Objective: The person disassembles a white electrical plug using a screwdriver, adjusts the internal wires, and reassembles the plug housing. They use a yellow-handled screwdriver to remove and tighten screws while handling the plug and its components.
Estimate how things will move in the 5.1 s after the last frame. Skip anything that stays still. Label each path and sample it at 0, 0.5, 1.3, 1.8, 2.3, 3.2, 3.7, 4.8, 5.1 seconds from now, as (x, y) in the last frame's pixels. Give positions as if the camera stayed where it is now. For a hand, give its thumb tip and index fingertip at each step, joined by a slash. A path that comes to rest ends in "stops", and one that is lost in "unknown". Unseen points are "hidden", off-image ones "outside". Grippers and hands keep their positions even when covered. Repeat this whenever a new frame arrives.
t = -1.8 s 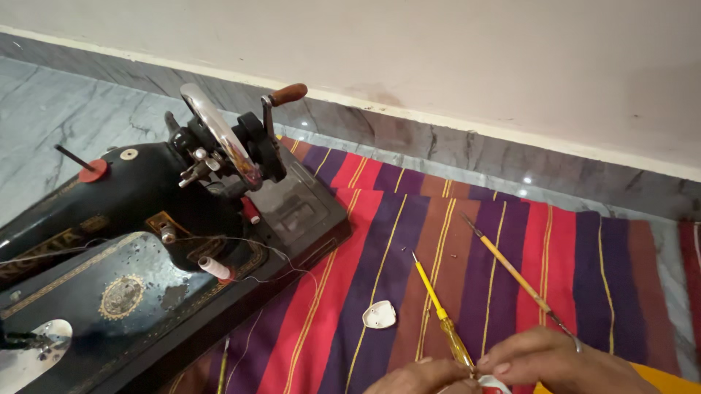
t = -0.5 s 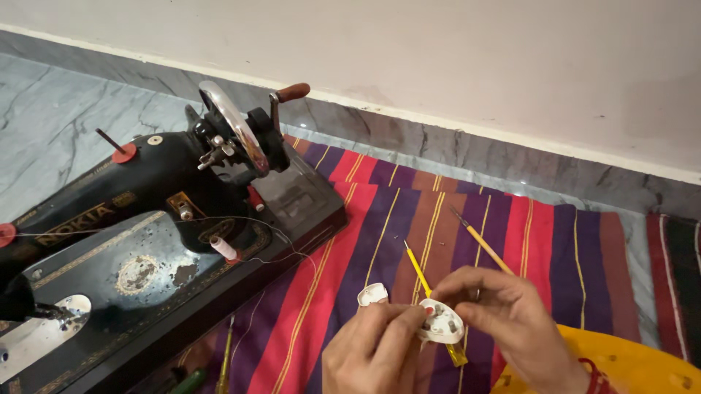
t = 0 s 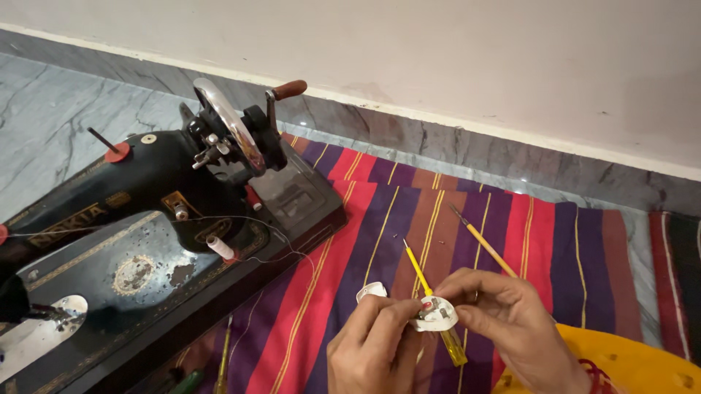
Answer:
white plug base with pins and cord: (435, 314) (442, 310) (388, 303) (394, 303) (397, 296) (384, 281) (388, 279) (403, 276) (407, 274)
left hand: (420, 324)/(416, 301) (427, 327)/(425, 300) (391, 316)/(381, 316) (403, 319)/(396, 315) (388, 302)/(399, 301) (375, 288)/(389, 290) (379, 285)/(393, 287) (396, 280)/(412, 287) (385, 296)/(392, 295)
right hand: (455, 313)/(441, 299) (454, 302)/(436, 286) (411, 307)/(409, 289) (399, 320)/(398, 288) (418, 288)/(405, 281) (409, 304)/(407, 280) (408, 298)/(406, 277) (412, 293)/(413, 284) (425, 282)/(423, 283)

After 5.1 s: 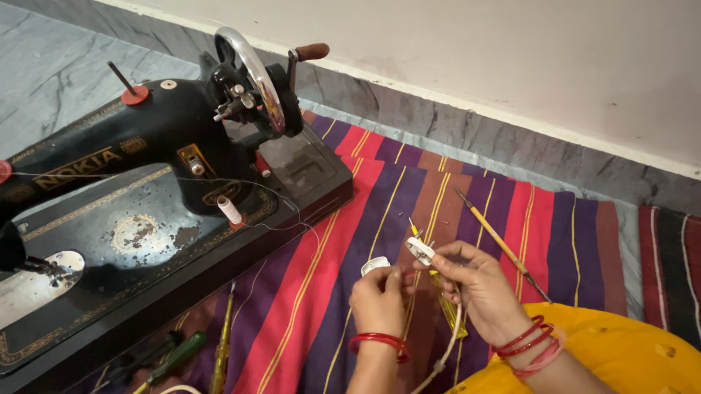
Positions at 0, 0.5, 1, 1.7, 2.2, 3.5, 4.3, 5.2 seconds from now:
white plug base with pins and cord: (421, 251) (421, 254) (426, 241) (425, 239) (423, 242) (443, 231) (437, 241) (439, 238)
white plug cover: (376, 265) (379, 269) (413, 255) (415, 248) (415, 249) (419, 243) stops
left hand: (396, 272)/(402, 272) (380, 285)/(360, 255) (413, 268)/(401, 248) (410, 251)/(408, 233) (412, 250)/(410, 234) (417, 253)/(413, 226) (425, 255)/(421, 225) (423, 254)/(418, 224)
right hand: (439, 259)/(436, 260) (443, 256)/(435, 261) (443, 253)/(442, 250) (444, 250)/(442, 251) (440, 254)/(439, 251) (459, 247)/(454, 242) (454, 258)/(454, 246) (459, 253)/(455, 243)

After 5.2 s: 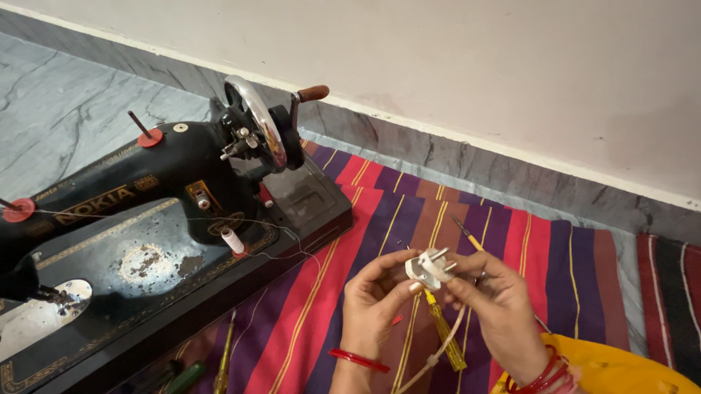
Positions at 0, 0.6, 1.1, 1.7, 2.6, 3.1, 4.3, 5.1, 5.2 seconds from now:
white plug base with pins and cord: (435, 266) (429, 267) (427, 267) (431, 266) (432, 265) (428, 267) (424, 269) (411, 264) (403, 265)
left hand: (418, 282)/(414, 253) (421, 280)/(414, 255) (416, 276)/(411, 254) (416, 278)/(413, 253) (421, 270)/(415, 255) (420, 271)/(415, 255) (414, 277)/(408, 276) (400, 269)/(397, 268) (392, 270)/(389, 269)
right hand: (454, 281)/(449, 271) (447, 282)/(444, 273) (445, 284)/(439, 273) (451, 280)/(443, 267) (454, 276)/(441, 271) (448, 282)/(439, 276) (433, 288)/(438, 274) (457, 274)/(448, 262) (487, 250)/(475, 244)

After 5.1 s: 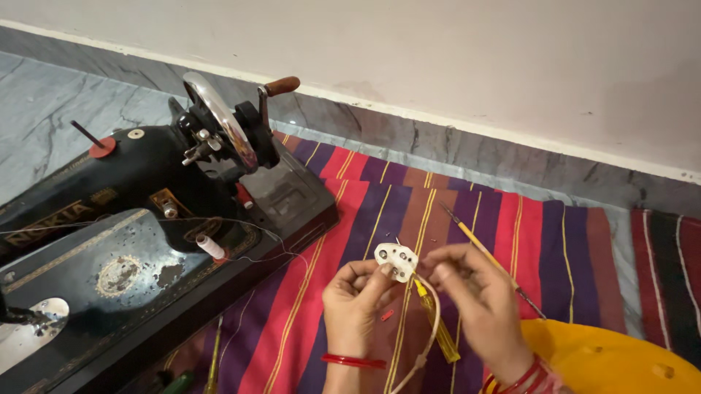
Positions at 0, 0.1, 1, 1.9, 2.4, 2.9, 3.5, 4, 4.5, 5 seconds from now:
white plug base with pins and cord: (396, 262) (389, 263) (390, 285) (398, 272) (400, 278) (401, 284) (408, 266) stops
small metal screw: (434, 241) (434, 241) hidden (414, 214) (466, 231) (448, 219) (410, 255) (407, 257) hidden hidden
left hand: (384, 268)/(383, 267) (377, 269)/(375, 268) (381, 287)/(377, 290) (386, 279)/(381, 277) unknown
right hand: (443, 270)/(433, 258) (473, 243)/(461, 236) (434, 240)/(434, 232) (422, 215)/(420, 215) (469, 219)/(451, 208) (458, 225)/(450, 216) (417, 251)/(411, 253) (412, 252)/(410, 253) (415, 234)/(413, 236) (405, 244)/(403, 246)

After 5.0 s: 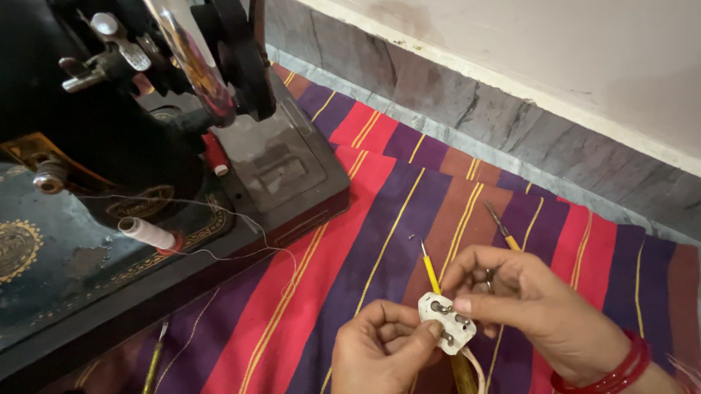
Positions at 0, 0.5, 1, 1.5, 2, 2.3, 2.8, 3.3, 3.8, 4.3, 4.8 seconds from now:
white plug base with pins and cord: (447, 322) (422, 321) (415, 315) (410, 310) (423, 311) (424, 316) (425, 316) (419, 316) (421, 309) stops
yellow tester screwdriver: (434, 285) (434, 285) (434, 285) (463, 315) (619, 225) (550, 268) (571, 229) (449, 273) stops
long wooden-handled screwdriver: (513, 244) (513, 244) (513, 244) (513, 244) (513, 244) (513, 244) (513, 244) (551, 303) (543, 257) (557, 215) (590, 227)
left hand: (432, 325)/(422, 322) (411, 322)/(402, 320) (398, 317)/(392, 318) (396, 313)/(389, 312) (412, 313)/(405, 312) (415, 316)/(407, 317) (412, 317)/(407, 318) (405, 318)/(400, 317) (407, 312)/(402, 312) (413, 309)/(406, 311) (413, 309)/(407, 312)
right hand: (455, 300)/(447, 294) (426, 306)/(424, 303) (476, 322)/(475, 310) (483, 345)/(452, 326) (615, 213)/(593, 209) (544, 267)/(527, 258) (577, 203)/(555, 219) (513, 251)/(524, 254) (537, 224)/(529, 215) (543, 227)/(535, 210) (561, 235)/(559, 212)

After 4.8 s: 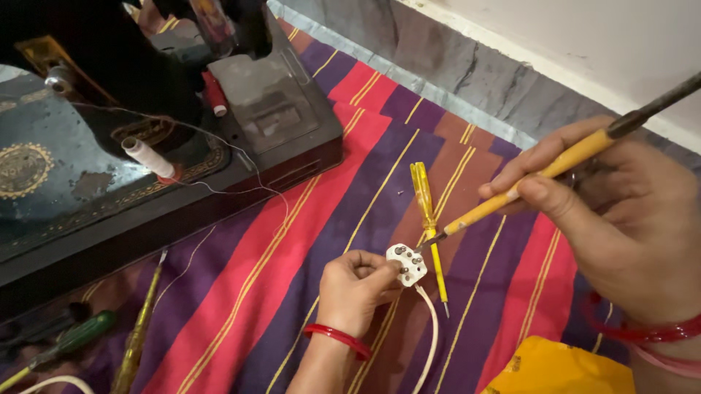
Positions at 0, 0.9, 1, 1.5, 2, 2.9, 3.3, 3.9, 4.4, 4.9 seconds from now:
long wooden-handled screwdriver: (553, 170) (507, 187) (506, 187) (505, 191) (510, 192) (520, 200) (521, 204) (531, 201) (561, 210) (578, 223)
right hand: (528, 180)/(528, 158) (503, 198)/(502, 177) (503, 199)/(501, 178) (499, 203)/(496, 187) (478, 211)/(488, 198) (485, 217)/(492, 195) (491, 219)/(493, 215) (486, 224)/(494, 219) (496, 232)/(484, 221) (488, 223)/(499, 222)

